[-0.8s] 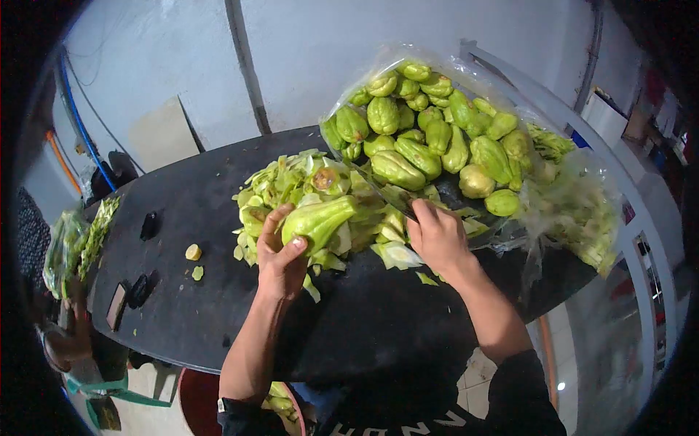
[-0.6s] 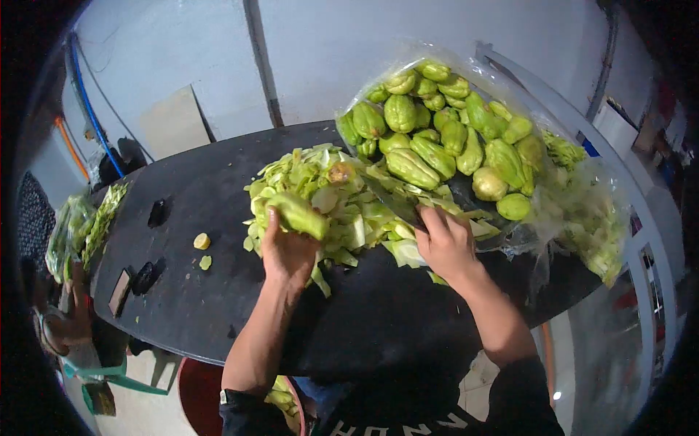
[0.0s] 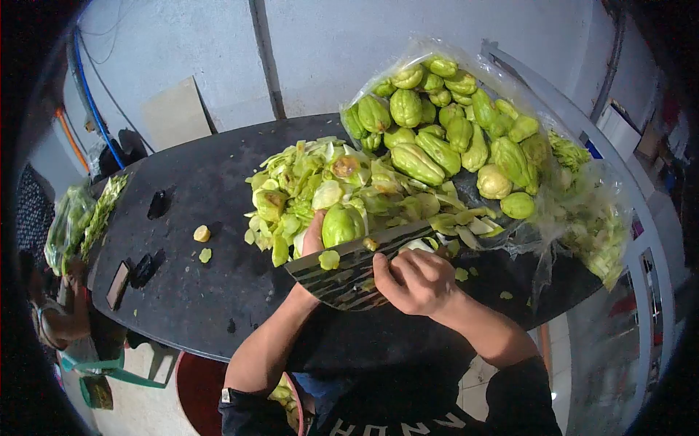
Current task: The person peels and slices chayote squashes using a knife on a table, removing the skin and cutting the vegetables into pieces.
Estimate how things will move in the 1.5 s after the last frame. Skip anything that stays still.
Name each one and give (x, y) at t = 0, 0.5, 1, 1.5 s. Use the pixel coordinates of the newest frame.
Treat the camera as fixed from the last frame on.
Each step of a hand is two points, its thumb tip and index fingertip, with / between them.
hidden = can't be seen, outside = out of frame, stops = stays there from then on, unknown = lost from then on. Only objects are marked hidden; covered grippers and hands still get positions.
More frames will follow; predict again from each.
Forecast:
wide-bladed cleaver knife: (360, 267) (398, 201) (378, 229) (366, 244)
left hand: (340, 233)/(349, 209) (366, 258)/(344, 216) (349, 236)/(334, 206) (354, 245)/(334, 214)
right hand: (389, 267)/(383, 259) (421, 217)/(416, 204) (404, 238)/(399, 229) (389, 246)/(388, 241)

